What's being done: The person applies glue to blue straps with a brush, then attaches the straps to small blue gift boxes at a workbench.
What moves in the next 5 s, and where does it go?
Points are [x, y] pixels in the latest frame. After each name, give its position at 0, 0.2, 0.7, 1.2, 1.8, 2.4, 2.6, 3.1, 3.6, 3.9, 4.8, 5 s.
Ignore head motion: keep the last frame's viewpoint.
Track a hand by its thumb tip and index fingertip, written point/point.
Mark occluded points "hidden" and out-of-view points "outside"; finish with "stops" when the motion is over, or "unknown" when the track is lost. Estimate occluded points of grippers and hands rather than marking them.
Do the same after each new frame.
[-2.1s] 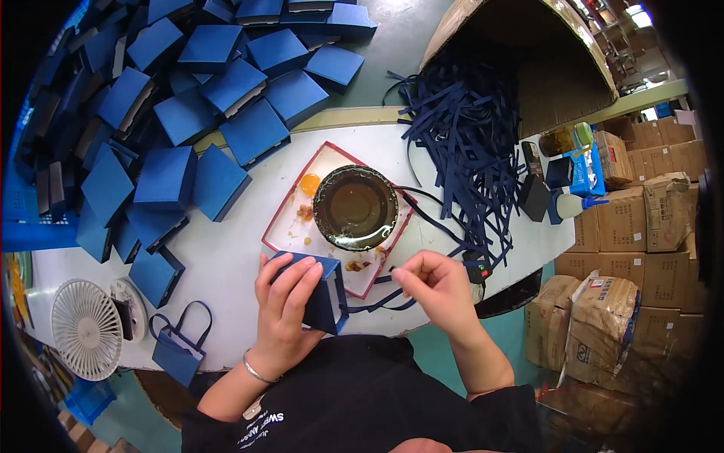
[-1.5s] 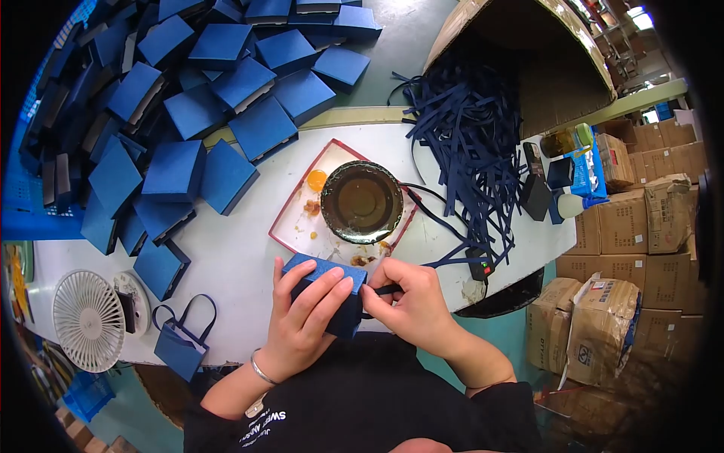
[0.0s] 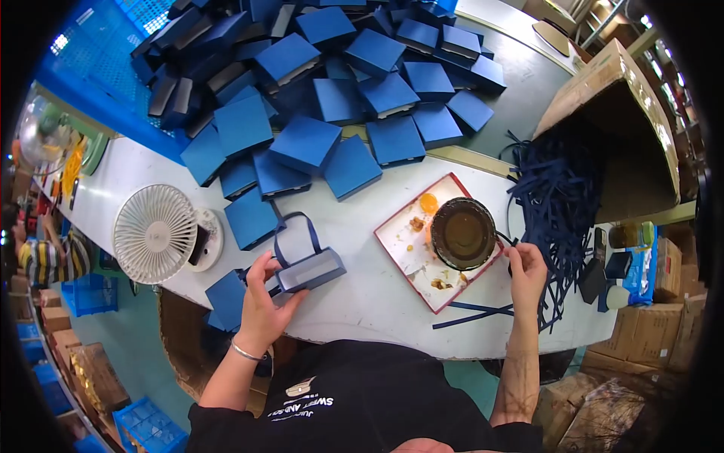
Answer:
small blue gift box: [309, 272] [314, 280] [348, 285] [366, 290] [375, 290] [407, 285] [407, 285] [408, 288] [402, 284] [394, 285] [409, 291] [407, 288]
navy ribbon strap: [296, 217] [300, 232] [307, 268] hidden hidden [402, 322] [407, 328] [405, 329] [403, 329] [395, 323] [412, 329] [411, 326]
navy ribbon strap: [510, 272] [512, 287] [492, 306] [487, 293] [485, 294] [464, 321] [447, 324] [440, 324] [451, 319] [476, 323] [462, 310] [462, 308]
left hand: [305, 294]/[271, 255] [315, 305]/[287, 260] [342, 340]/[332, 303] [378, 323]/[380, 263] [387, 325]/[381, 258] [419, 313]/[420, 259] [420, 309]/[432, 273] [419, 314]/[433, 292] [412, 308]/[425, 275] [402, 304]/[409, 266] [416, 315]/[427, 281] [414, 314]/[425, 278]
right hand: [512, 250]/[513, 249] [528, 263]/[528, 260] [496, 299]/[495, 297] [487, 273]/[486, 282] [482, 266]/[485, 279] [442, 318]/[450, 321] [427, 320]/[438, 323] [423, 319]/[437, 320] [460, 331]/[465, 312] [520, 335]/[525, 329] [489, 273]/[484, 279] [486, 268]/[484, 276]

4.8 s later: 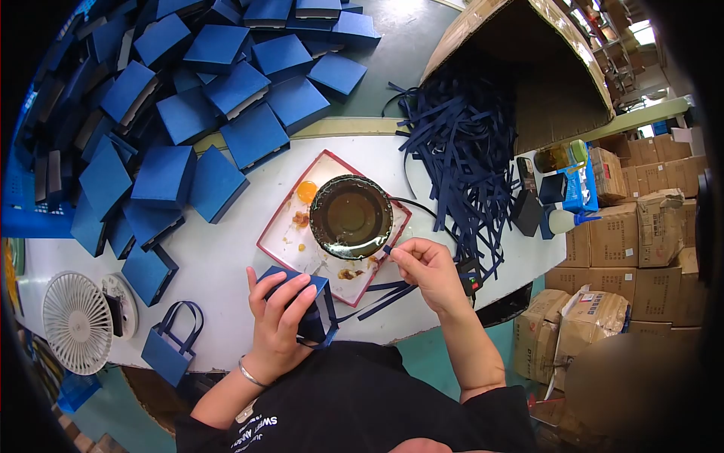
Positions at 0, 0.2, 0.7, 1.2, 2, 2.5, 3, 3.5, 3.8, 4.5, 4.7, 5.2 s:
small blue gift box: [303, 305] [300, 301] [298, 302] [311, 311] [312, 326] [277, 331] hidden hidden hidden hidden hidden hidden
blue gift box with handles: [167, 356] [167, 356] [167, 356] [167, 356] [167, 356] [167, 356] [123, 382] hidden hidden hidden hidden hidden
small blue gift box: [149, 274] [149, 274] [149, 274] [149, 274] [149, 274] [149, 274] [149, 274] [152, 268] [161, 282] [259, 304] [263, 304] [270, 300]
navy ribbon strap: [320, 344] [319, 341] [318, 342] [325, 354] [325, 375] hidden hidden hidden hidden hidden hidden hidden
navy ribbon strap: [376, 300] [375, 298] [373, 297] [363, 334] [362, 327] [326, 318] hidden hidden hidden hidden hidden hidden
navy ribbon strap: [387, 285] [387, 285] [387, 285] [387, 285] [387, 285] [387, 285] [387, 285] [394, 298] [386, 298] [394, 293] [402, 287] [399, 283]
left hand: [326, 322]/[315, 291] [324, 320]/[313, 287] [325, 321]/[311, 287] [332, 329]/[321, 296] [336, 349]/[332, 326] [298, 351]/[286, 306] [179, 392]/[143, 352] [183, 323]/[166, 259] [144, 312]/[162, 264] [277, 344]/[239, 266] [302, 343]/[246, 267] [303, 325]/[258, 267]
right hand: [394, 251]/[391, 259] [390, 247]/[390, 256] [384, 246]/[389, 256] [361, 310]/[370, 311] [342, 323]/[350, 324] [340, 339]/[344, 313] [414, 301]/[416, 288] [395, 294]/[401, 289] [385, 294]/[387, 285] [400, 264]/[397, 263] [398, 254]/[395, 254] [389, 246]/[391, 253]

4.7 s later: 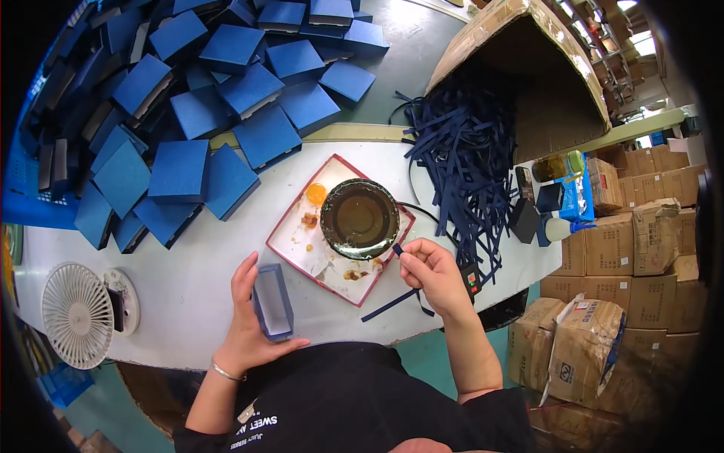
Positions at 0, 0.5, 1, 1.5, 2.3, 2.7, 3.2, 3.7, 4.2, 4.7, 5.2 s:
small blue gift box: [273, 301] [279, 298] [277, 299] [310, 296] [315, 304] [309, 300] [298, 299] [302, 301] [303, 296] stops
navy ribbon strap: [414, 283] [411, 277] [404, 285] [365, 335] [361, 339] [365, 333] [412, 308] [411, 307] [393, 286] [389, 285] [385, 292]
left hand: [309, 340]/[259, 264] [310, 323]/[270, 264] [316, 326]/[258, 259] [329, 310]/[334, 286] [326, 318]/[344, 303] [326, 315]/[326, 284] [312, 313]/[302, 278] [315, 318]/[310, 282] [316, 310]/[311, 276] [315, 309]/[310, 272] [320, 312]/[315, 276]
right hand: [404, 256]/[401, 255] [396, 248]/[397, 254] [393, 251]/[396, 260] [349, 322]/[361, 324] [342, 325]/[355, 327] [365, 333]/[368, 309] [472, 293]/[468, 286] [447, 256]/[440, 262] [394, 252]/[396, 260] stops

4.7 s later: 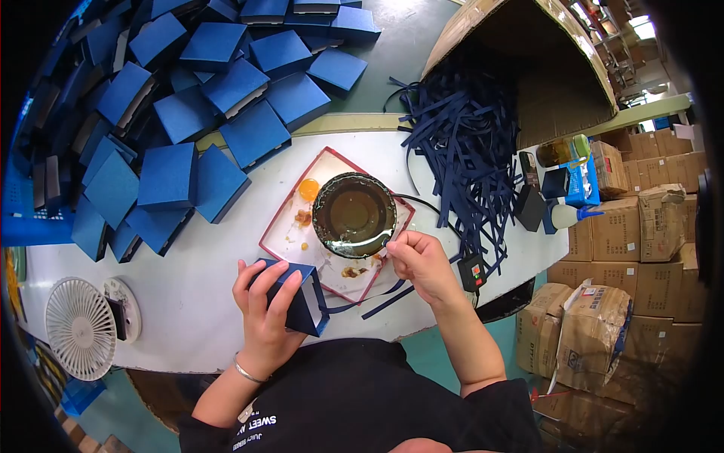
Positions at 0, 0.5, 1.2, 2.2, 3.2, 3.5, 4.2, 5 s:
small blue gift box: [296, 297] [301, 301] [308, 309] [323, 347] [234, 304] [252, 308] [279, 308] [291, 305]
navy ribbon strap: [379, 294] [377, 294] [368, 312] [369, 329] [265, 330] [235, 327] [257, 332] [285, 338]
navy ribbon strap: [400, 294] [400, 294] [400, 294] [400, 294] [401, 335] [405, 317] [402, 302] [397, 319]
left hand: [311, 311]/[301, 276] [316, 315]/[306, 281] [320, 321]/[324, 301] [327, 367]/[314, 325] [251, 342]/[245, 277] [283, 342]/[238, 263] [309, 339]/[268, 271] [323, 333]/[274, 268]
right hand: [389, 244]/[396, 256] [390, 246]/[395, 257] [344, 307]/[356, 311] [347, 351]/[350, 315] [406, 294]/[401, 281] [403, 262]/[393, 262] [394, 248]/[393, 257] [391, 265]/[392, 275]

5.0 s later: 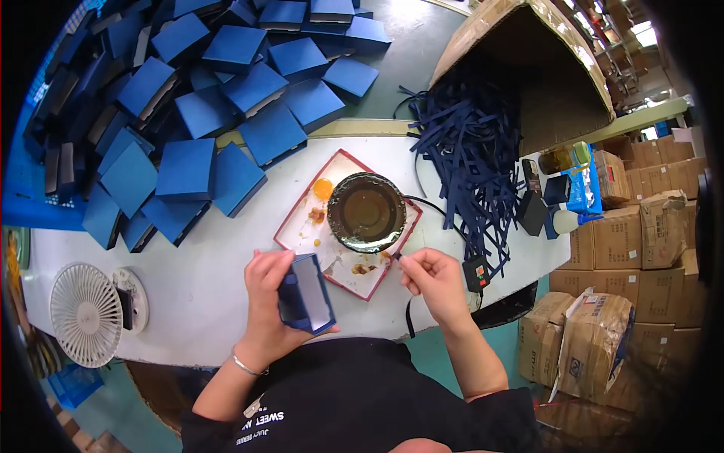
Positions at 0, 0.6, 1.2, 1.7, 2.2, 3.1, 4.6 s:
small blue gift box: [305, 293] [315, 300] [318, 306] [306, 293] [323, 301] [323, 311] [318, 302]
navy ribbon strap: [299, 325] [326, 343] [322, 338] [318, 334] [339, 345] [335, 356] [331, 338]
navy ribbon strap: [409, 301] [377, 322] [373, 328] [385, 306] [378, 311] [385, 300] [409, 297]
left hand: [335, 323]/[292, 256] [338, 318]/[343, 296] [335, 322]/[348, 314] [322, 306]/[314, 275] [344, 319]/[350, 297] [344, 328]/[348, 304] [329, 319]/[323, 283]
right hand: [401, 260]/[401, 269] [352, 319]/[364, 320] [348, 322]/[362, 322] [410, 314]/[413, 299] [358, 323]/[364, 309] [357, 333]/[364, 325] [467, 244]/[461, 249]

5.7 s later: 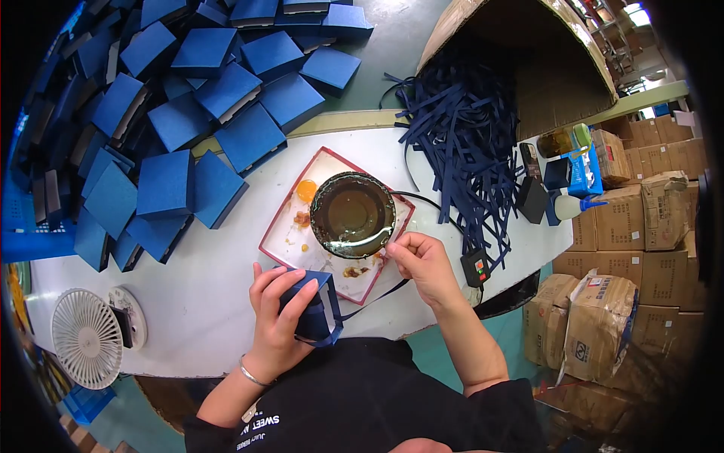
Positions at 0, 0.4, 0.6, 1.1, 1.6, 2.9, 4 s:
small blue gift box: [311, 306] [314, 313] [319, 320] [317, 337] [323, 343] [178, 351] [178, 351]
navy ribbon strap: [326, 342] [329, 349] [334, 357] [333, 372] [337, 381] hidden hidden
navy ribbon strap: [382, 296] [389, 309] [378, 337] [379, 319] [375, 324] [225, 329] [225, 329]
small blue gift box: [166, 182] [166, 182] [166, 182] [166, 182] [166, 182] [166, 182] [253, 308]
left hand: [329, 322]/[318, 284] [332, 326]/[322, 293] [337, 333]/[328, 301] [336, 346]/[338, 327] [341, 353]/[345, 336] [204, 343]/[151, 286] [268, 354]/[240, 283]
right hand: [388, 244]/[392, 255] [396, 261]/[399, 269] [372, 312]/[379, 311] [354, 323]/[365, 325] [348, 329]/[363, 328] [381, 330]/[382, 332] [450, 226]/[451, 233]

